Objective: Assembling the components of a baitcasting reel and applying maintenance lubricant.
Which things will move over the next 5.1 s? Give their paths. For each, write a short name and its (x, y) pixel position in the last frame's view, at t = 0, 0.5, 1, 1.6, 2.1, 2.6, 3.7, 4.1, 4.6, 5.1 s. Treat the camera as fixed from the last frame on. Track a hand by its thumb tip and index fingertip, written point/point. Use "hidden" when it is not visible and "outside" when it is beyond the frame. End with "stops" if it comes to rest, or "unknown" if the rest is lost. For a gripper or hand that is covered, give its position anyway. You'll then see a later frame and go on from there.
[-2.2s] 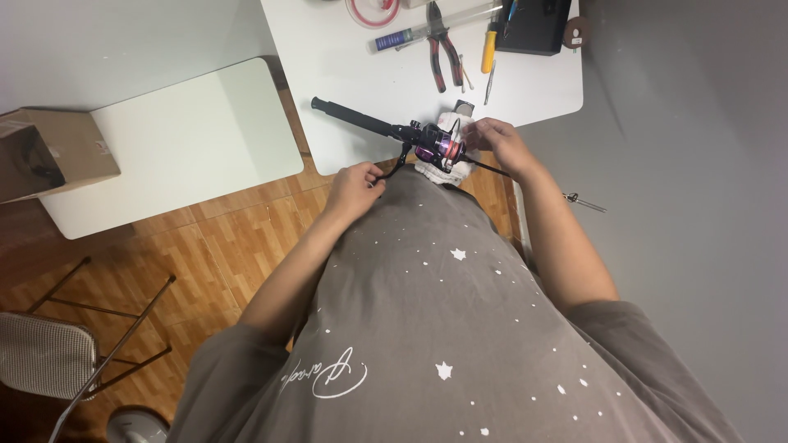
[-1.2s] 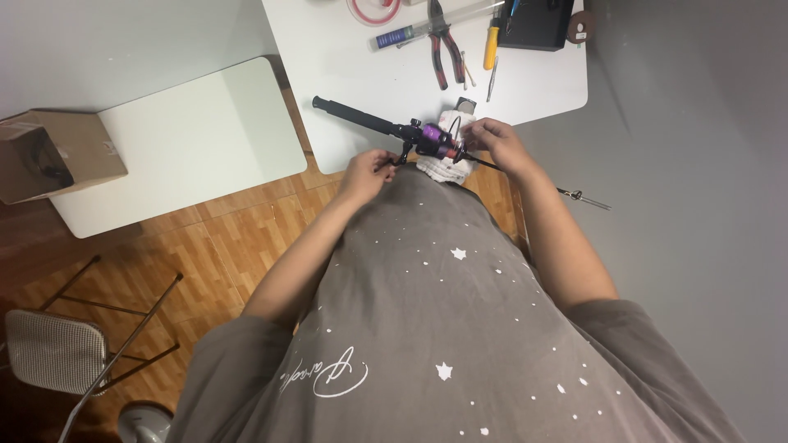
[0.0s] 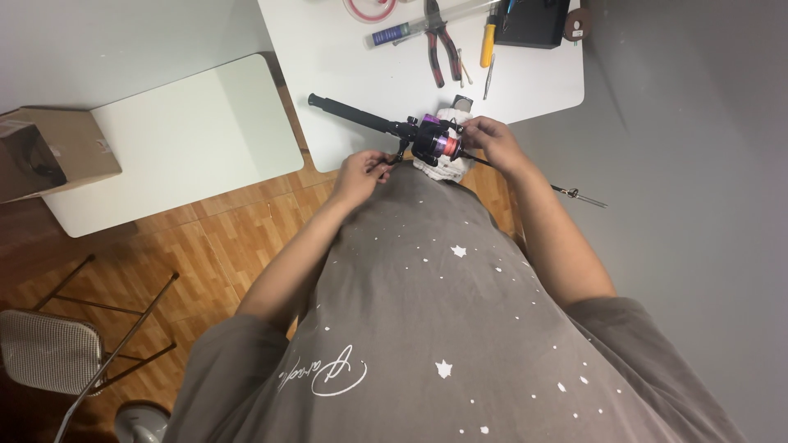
left hand: (385, 164)/(389, 158) (383, 163)/(388, 156) (382, 164)/(385, 158) (379, 163)/(381, 156) (367, 169)/(367, 163) (379, 178)/(378, 172) (412, 191)/(411, 184) (404, 189)/(401, 182) (365, 169)/(361, 167) (379, 182)/(372, 178)
right hand: (468, 126)/(460, 129) (466, 121)/(459, 123) (421, 144)/(415, 125) (425, 156)/(427, 124) (477, 116)/(475, 105) (472, 124)/(464, 120) (480, 128)/(469, 126) (482, 128)/(471, 127) stops

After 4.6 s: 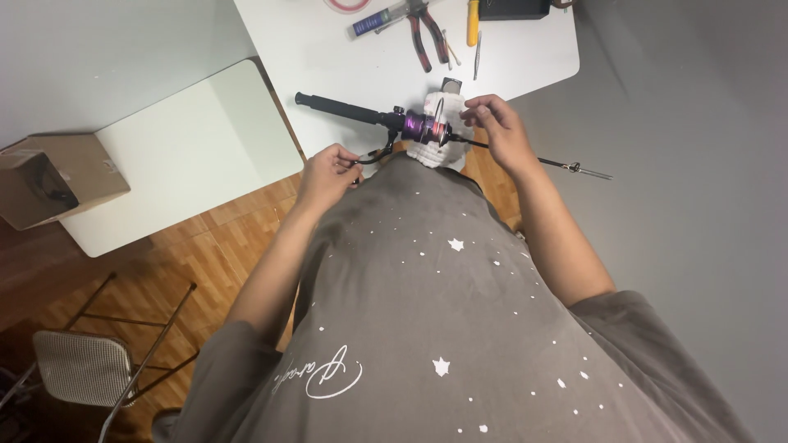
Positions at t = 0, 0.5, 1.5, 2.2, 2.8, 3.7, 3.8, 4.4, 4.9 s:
left hand: (361, 164)/(357, 162) (377, 175)/(370, 172) (364, 170)/(359, 166) (377, 173)/(372, 169) (376, 175)/(373, 167) (382, 176)/(380, 153) (387, 166)/(385, 145) (411, 142)/(416, 108) (438, 144)/(443, 122)
right hand: (479, 108)/(467, 108) (482, 111)/(470, 112) (480, 109)/(467, 110) (470, 116)/(459, 116) (460, 159)/(456, 168) (518, 125)/(519, 133) (521, 118)/(520, 123) (540, 121)/(553, 105) (441, 165)/(441, 166)

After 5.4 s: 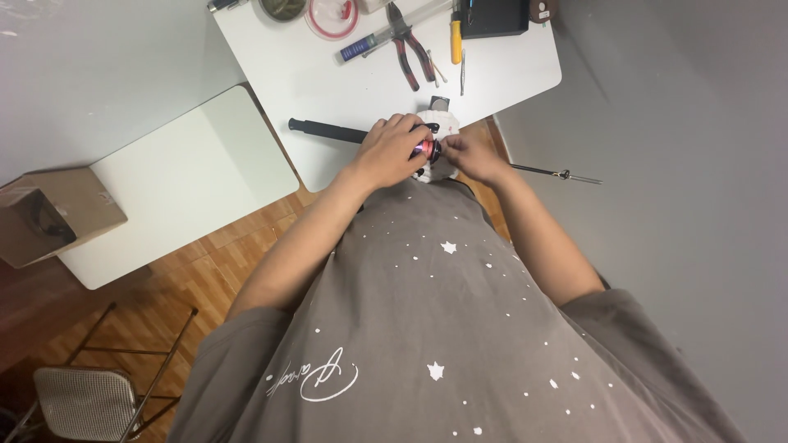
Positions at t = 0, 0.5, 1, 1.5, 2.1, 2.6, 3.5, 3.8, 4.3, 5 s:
black and purple fishing reel: (420, 148) (421, 149) (420, 145) (420, 148) (418, 146) (427, 144) (429, 148) (432, 144) stops
left hand: (424, 156)/(427, 141) (422, 164)/(426, 135) (423, 160)/(426, 137) (421, 166)/(425, 141) (422, 161)/(427, 135) (426, 163)/(433, 136) (431, 164)/(437, 136) (433, 160)/(440, 134) (434, 166)/(442, 140) (444, 156)/(447, 133)
right hand: (440, 147)/(440, 159) (441, 130)/(444, 134) (433, 181)/(429, 190) (443, 142)/(438, 149) (435, 149)/(438, 151) (430, 171)/(426, 182) (434, 177)/(433, 185) (442, 176)/(439, 184) (464, 121)/(458, 132) (447, 172)/(440, 177)

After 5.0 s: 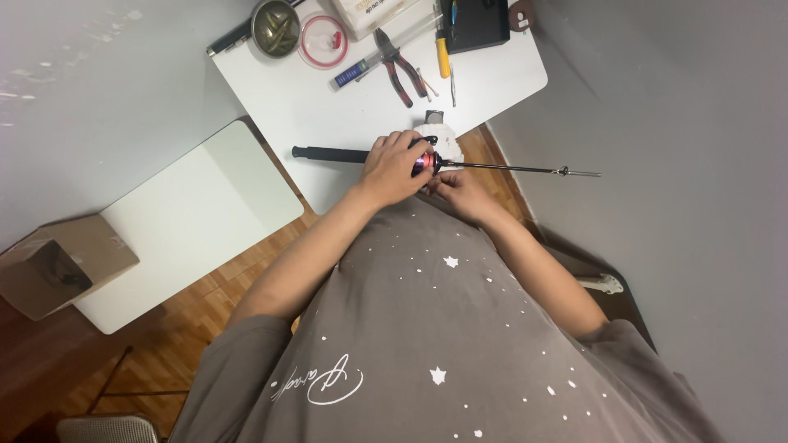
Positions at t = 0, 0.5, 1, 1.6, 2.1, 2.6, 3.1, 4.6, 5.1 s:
black and purple fishing reel: (421, 161) (430, 159) (441, 153) (442, 148) (438, 142) (432, 142) (432, 141) (424, 144) (424, 146)
cotton swab: (425, 87) (425, 87) (425, 87) (443, 76) (442, 64) (453, 57) (409, 105) (399, 114) (402, 116)
left hand: (428, 172)/(429, 150) (442, 173)/(436, 151) (435, 158)/(425, 136) (395, 184)/(392, 176) (406, 198)/(396, 183) (406, 191)/(400, 180) (408, 140)/(398, 119) (409, 144)/(386, 112) (409, 145)/(382, 106)
right hand: (436, 186)/(429, 192) (469, 179)/(471, 175) (448, 94)/(453, 88) (438, 96)/(445, 82) (446, 85)/(450, 72) (453, 69)/(456, 60) (438, 116)/(427, 108) (421, 118)/(422, 113) (422, 121)/(422, 116)

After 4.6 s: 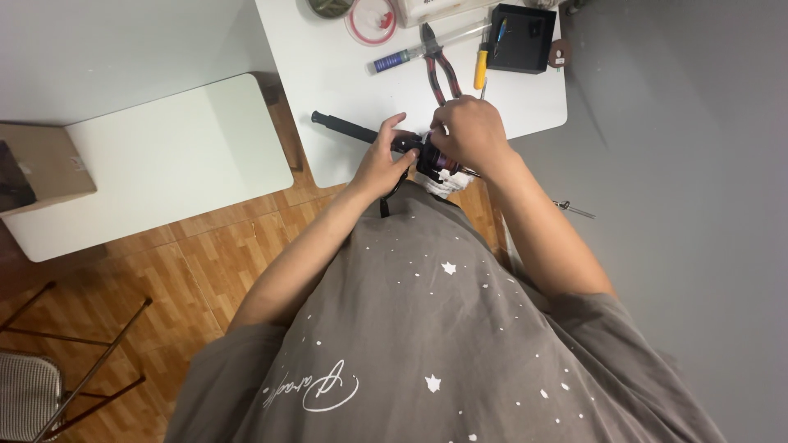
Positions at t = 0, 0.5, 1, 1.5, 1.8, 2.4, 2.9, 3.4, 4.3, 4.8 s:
cotton swab: (431, 132) (431, 134) (427, 131) (427, 129) (429, 128) (430, 134) (430, 132) (427, 132) (408, 194) (403, 188)
left hand: (416, 153)/(402, 115) (416, 154)/(400, 109) (415, 154)/(397, 106) (414, 155)/(395, 106) (415, 155)/(399, 106) (414, 156)/(406, 113) (413, 155)/(403, 112) (411, 156)/(404, 115) (396, 200)/(388, 205) (386, 200)/(375, 207)
right hand: (437, 133)/(438, 129) (437, 137)/(438, 131) (436, 134)/(433, 128) (437, 131)/(437, 125) (440, 128)/(438, 124) (439, 132)/(440, 129) (436, 132)/(435, 130) (435, 129)/(433, 128) (421, 207)/(415, 195) (410, 201)/(407, 197)

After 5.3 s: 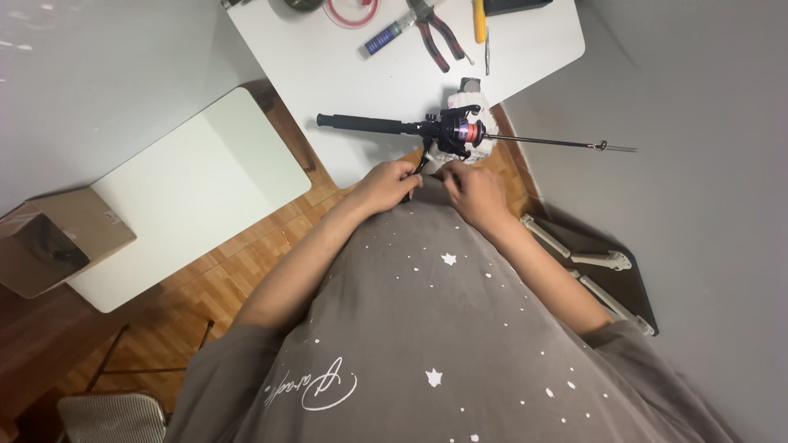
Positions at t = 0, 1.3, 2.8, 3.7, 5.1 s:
cotton swab: (432, 176) (487, 142) (547, 140) (514, 120) (480, 98)
left hand: (419, 179)/(415, 188) (402, 142)/(399, 117) (392, 143)/(397, 119) (390, 141)/(395, 115) (391, 151)/(385, 135)
right hand: (445, 174)/(442, 173) (494, 157)/(489, 142) (546, 158)/(546, 136) (518, 133)/(515, 117) (486, 100)/(477, 103)

